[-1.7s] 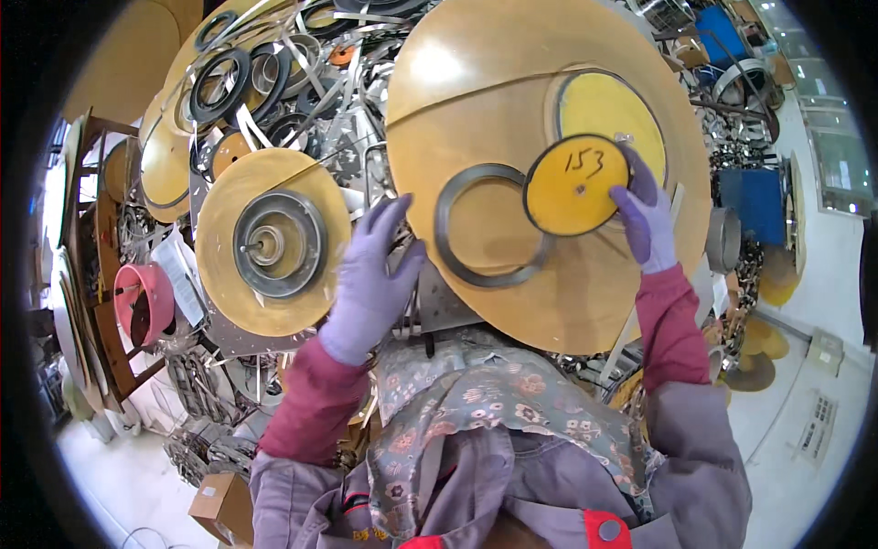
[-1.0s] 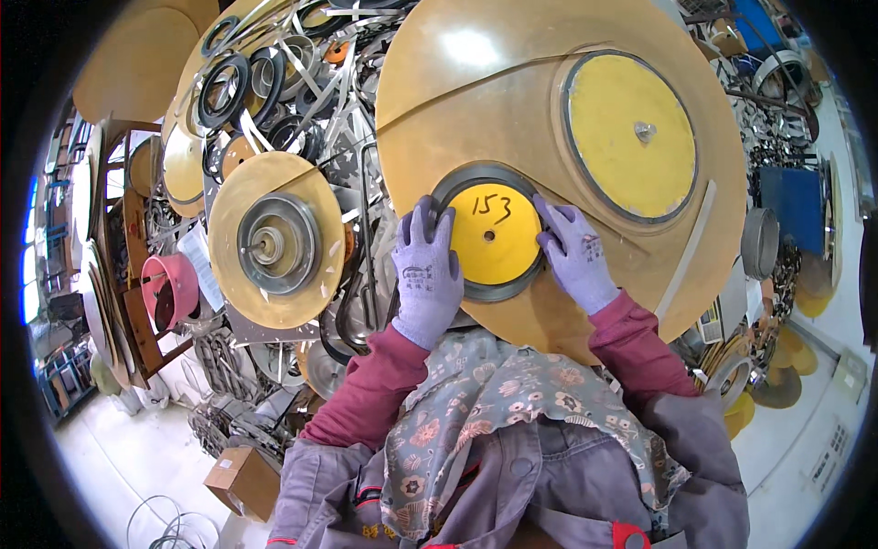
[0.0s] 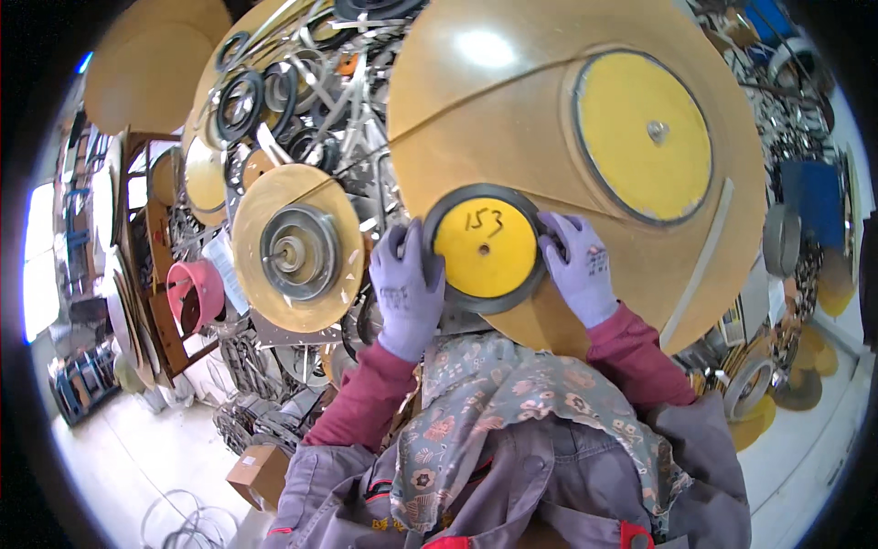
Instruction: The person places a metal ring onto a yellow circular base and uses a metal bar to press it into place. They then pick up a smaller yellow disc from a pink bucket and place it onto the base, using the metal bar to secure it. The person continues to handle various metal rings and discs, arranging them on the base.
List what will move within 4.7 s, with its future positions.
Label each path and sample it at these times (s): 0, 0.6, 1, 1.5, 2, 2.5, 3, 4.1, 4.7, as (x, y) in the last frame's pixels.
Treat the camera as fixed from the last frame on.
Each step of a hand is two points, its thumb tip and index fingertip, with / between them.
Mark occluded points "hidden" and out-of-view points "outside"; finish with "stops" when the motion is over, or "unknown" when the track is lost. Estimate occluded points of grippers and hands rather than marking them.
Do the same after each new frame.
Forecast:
small yellow disc marked 153: (484, 250) (462, 262) (216, 302) (208, 317) (239, 346) (269, 369) (270, 369) (255, 361) (233, 371)
dark coiled metal ring: (483, 248) (437, 259) (473, 255) (404, 261) (404, 261) hidden hidden hidden hidden
small orange disc with dark rim: hidden hidden (196, 292) (196, 292) (196, 292) (194, 297) (184, 282) (180, 301) (176, 302)
dark red disc: hidden hidden hidden hidden (191, 314) (191, 314) (191, 314) (191, 314) (165, 280)
left hand: (436, 263)/(418, 222) (419, 300)/(401, 252) (212, 329)/(216, 324) (206, 338)/(210, 334) (244, 363)/(249, 361) (278, 385)/(281, 383) (277, 384)/(283, 382) (263, 380)/(269, 378) (241, 387)/(238, 389)
right hand: (547, 240)/(548, 216) (541, 233)/(546, 221) (504, 293)/(496, 275) (266, 166)/(249, 171) (221, 171)/(212, 176) (194, 306)/(189, 291) (186, 274)/(179, 280) (204, 283)/(188, 287) (163, 274)/(161, 270)

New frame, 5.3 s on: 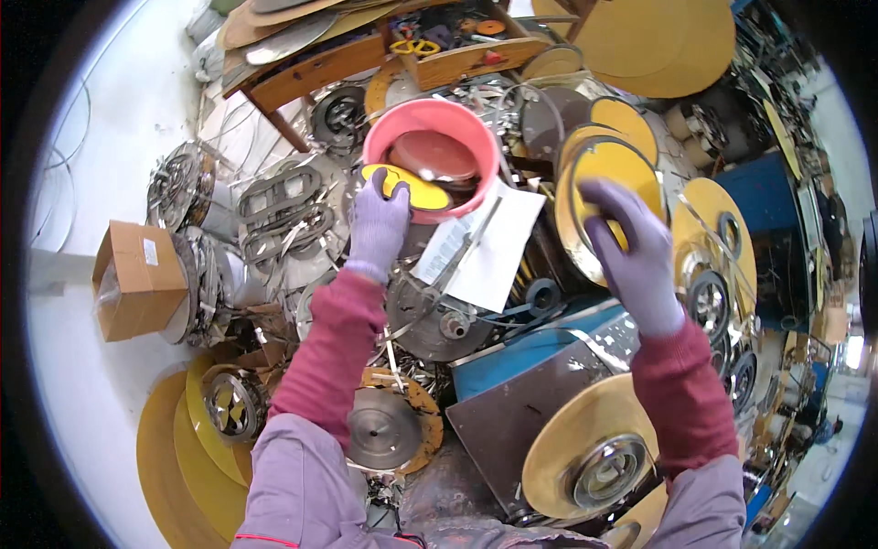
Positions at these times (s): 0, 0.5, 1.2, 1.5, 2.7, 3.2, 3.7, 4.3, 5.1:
small yellow disc marked 153: (407, 187) (423, 193) (423, 193) (423, 193) (423, 193) (423, 193) (423, 193) (540, 255) (588, 530)
curled scrap metal strip: hidden hidden hidden (569, 548) outside (752, 484) hidden hidden hidden
left hand: (403, 184)/(384, 171) (438, 290)/(419, 241) outside/(595, 542) outside/(595, 542) outside/(577, 548) (558, 545)/(588, 535) (411, 262)/(426, 238) (498, 246)/(507, 189) (584, 534)/(608, 523)
right hand: (594, 221)/(591, 187) (627, 537)/(631, 529) (573, 547)/(577, 539) (576, 547)/(578, 538) unknown

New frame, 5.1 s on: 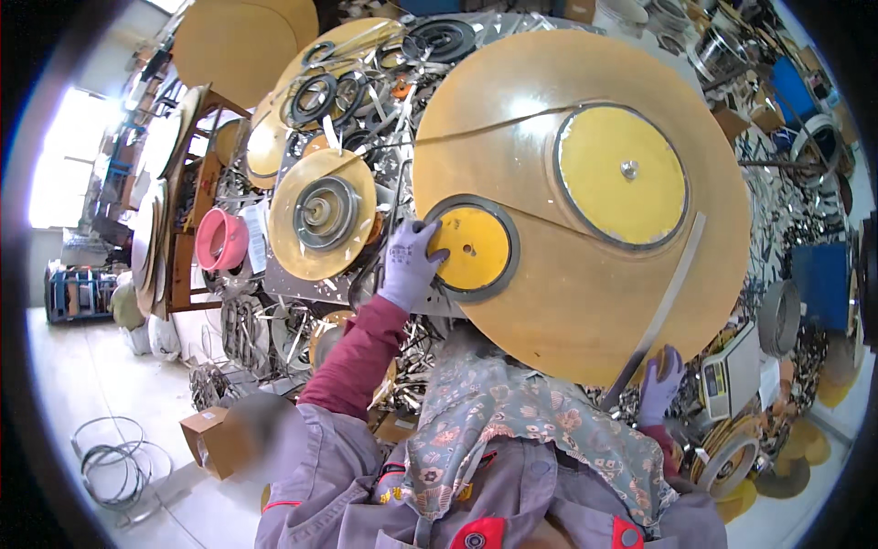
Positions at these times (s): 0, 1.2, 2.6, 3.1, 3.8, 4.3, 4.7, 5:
small yellow disc marked 153: (468, 248) (475, 244) (482, 231) stops
dark coiled metal ring: (468, 248) (470, 243) (478, 232) stops
long flat steel bar: (668, 305) (769, 308) (547, 204) (524, 247) (541, 250) (571, 263) (588, 237) (607, 205)
short shiny metal strip: hidden hidden (450, 221) (410, 264) (427, 239) (436, 242) stops
left hand: (443, 254)/(436, 224) (461, 266)/(471, 245) (397, 252)/(403, 244) (338, 339)/(322, 323) (436, 242)/(428, 245) (378, 396)/(373, 395) (378, 316)/(373, 300) (447, 252)/(434, 244)
right hand: (655, 361)/(670, 349) (712, 308)/(702, 290) (574, 309)/(580, 280) (558, 334)/(562, 308) (575, 344)/(579, 317) (600, 357)/(603, 331) (603, 360)/(611, 344) (590, 335)/(591, 319)

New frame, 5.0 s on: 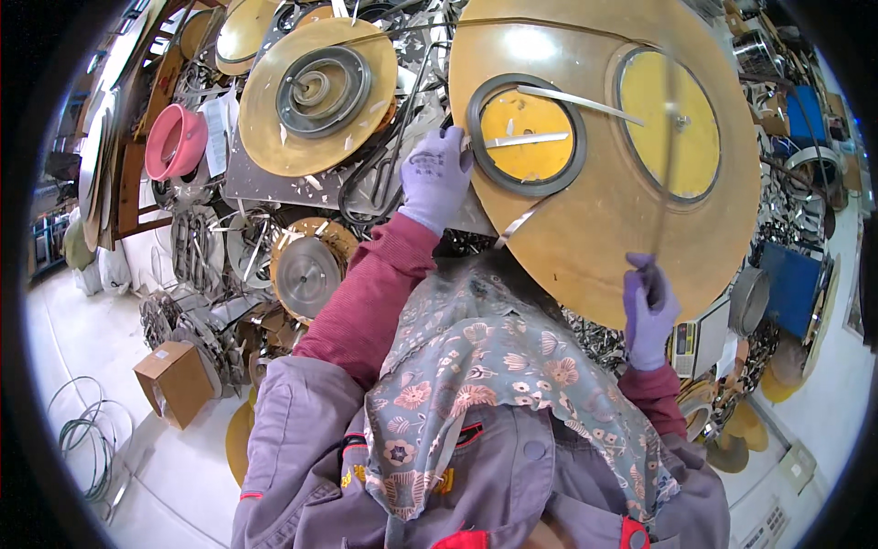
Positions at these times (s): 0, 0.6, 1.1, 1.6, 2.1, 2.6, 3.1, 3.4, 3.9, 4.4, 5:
small yellow disc marked 153: (527, 136) (527, 136) (527, 136) (527, 136) (527, 136) (527, 136) (524, 140) (524, 142) (517, 86) (555, 103) (557, 85)
dark coiled metal ring: (527, 136) (527, 136) (527, 136) (527, 136) (527, 136) (527, 136) (523, 140) (524, 142) (516, 87) (550, 104) (547, 87)
long flat steel bar: (667, 151) (672, 235) (676, 226) (760, 202) (756, 325) (758, 242) (702, 212) (768, 172) (750, 73) (714, 176) (705, 159)
long screwdriver: (417, 167) (417, 167) (417, 167) (417, 167) (417, 167) (417, 167) (461, 198) (463, 202) (485, 136) (517, 139) (526, 116)
left hand: (470, 157)/(455, 144) (461, 123)/(450, 98) (473, 127)/(468, 97) (381, 224)/(375, 215) (389, 183)/(383, 173) (368, 187)/(368, 173) (405, 271)/(412, 238) (398, 279)/(411, 240) (445, 208)/(441, 200) (449, 204)/(449, 194) (451, 180)/(452, 172)
right hand: (633, 280)/(634, 263) (582, 176)/(575, 160) (585, 197)/(579, 185) (696, 126)/(688, 114) (703, 299)/(697, 287) (687, 197)/(682, 189) (612, 207)/(608, 199) (691, 132)/(686, 130) (723, 61)/(721, 48) (708, 234)/(707, 230) (693, 229)/(703, 222)

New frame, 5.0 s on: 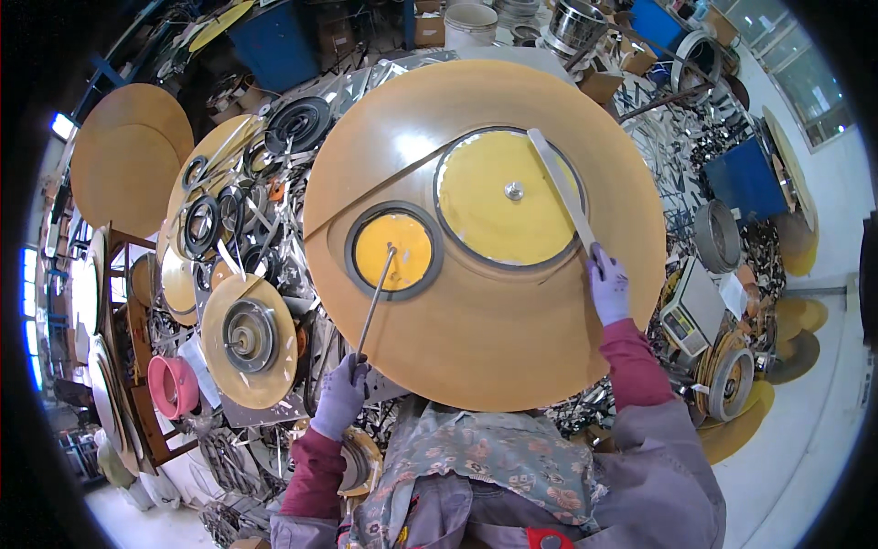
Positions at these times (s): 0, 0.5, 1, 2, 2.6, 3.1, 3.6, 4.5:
small yellow disc marked 153: (392, 251) (398, 259) (396, 254) (377, 254) (389, 273) (382, 255) (385, 248) (386, 264)
dark coiled metal ring: (392, 251) (398, 259) (397, 254) (377, 254) (389, 273) (382, 255) (385, 248) (387, 265)
long flat steel bar: (564, 192) (555, 179) (567, 192) (700, 117) (750, 190) (658, 71) (727, 172) (683, 78)
long screwdriver: (373, 307) (376, 317) (373, 315) (361, 314) (369, 330) (364, 312) (363, 306) (366, 324)
left hand: (363, 370)/(363, 361) (367, 377)/(363, 368) (368, 372)/(364, 367) (362, 381)/(357, 378) (362, 393)/(359, 392) (356, 371)/(352, 374) (351, 365)/(350, 358) (359, 386)/(357, 384)
right hand: (592, 262)/(598, 246) (579, 243)/(586, 225) (589, 256)/(600, 233) (651, 128)/(659, 132) (704, 176)/(703, 170) (592, 108)/(591, 109) (671, 189)/(666, 183) (628, 108)/(630, 102)

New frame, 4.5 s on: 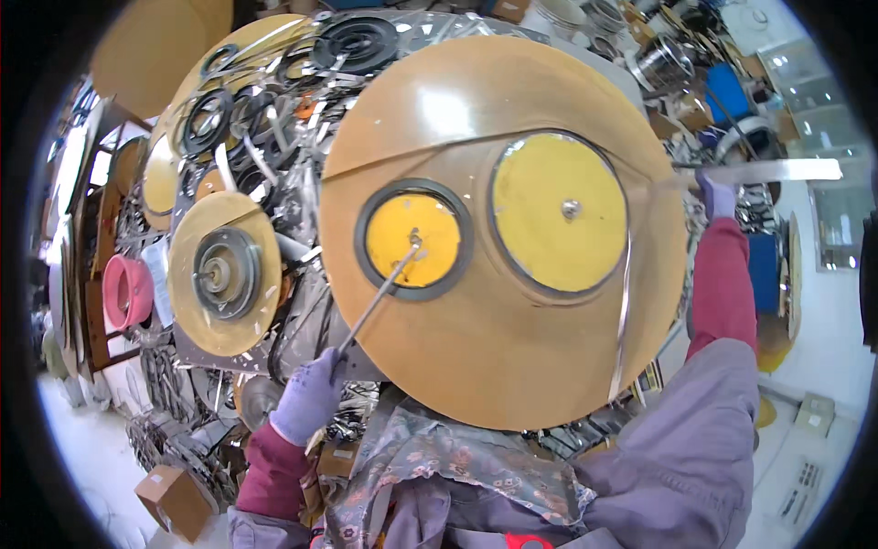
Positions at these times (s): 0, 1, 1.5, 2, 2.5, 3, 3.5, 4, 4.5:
small yellow disc marked 153: (413, 240) (406, 181) (413, 160) (423, 231) (448, 286) (432, 250) (425, 215) (426, 193) (422, 221)
dark coiled metal ring: (413, 240) (406, 181) (413, 160) (423, 232) (447, 286) (431, 250) (425, 215) (426, 193) (422, 221)
long flat steel bar: (755, 173) (626, 152) (582, 35) (638, 22) (673, 62) (730, 165) (731, 221) (605, 210) (550, 177)
long screwdriver: (373, 305) (372, 237) (386, 213) (387, 297) (415, 349) (396, 309) (385, 274) (378, 246) (376, 275)
left hand: (340, 366)/(337, 362) (339, 296)/(335, 294) (358, 270)/(353, 269) (356, 359)/(356, 349) (382, 411)/(377, 409) (360, 374)/(358, 367) (348, 340)/(346, 333) (341, 303)/(337, 302) (346, 335)/(340, 331)
right hand: (693, 172)/(696, 167) (515, 253)/(511, 246) (517, 130)/(518, 128) (562, 74)/(565, 78) (613, 87)/(614, 89) (671, 171)/(668, 169) (698, 227)/(689, 220) (605, 278)/(617, 266) (556, 247)/(564, 230)

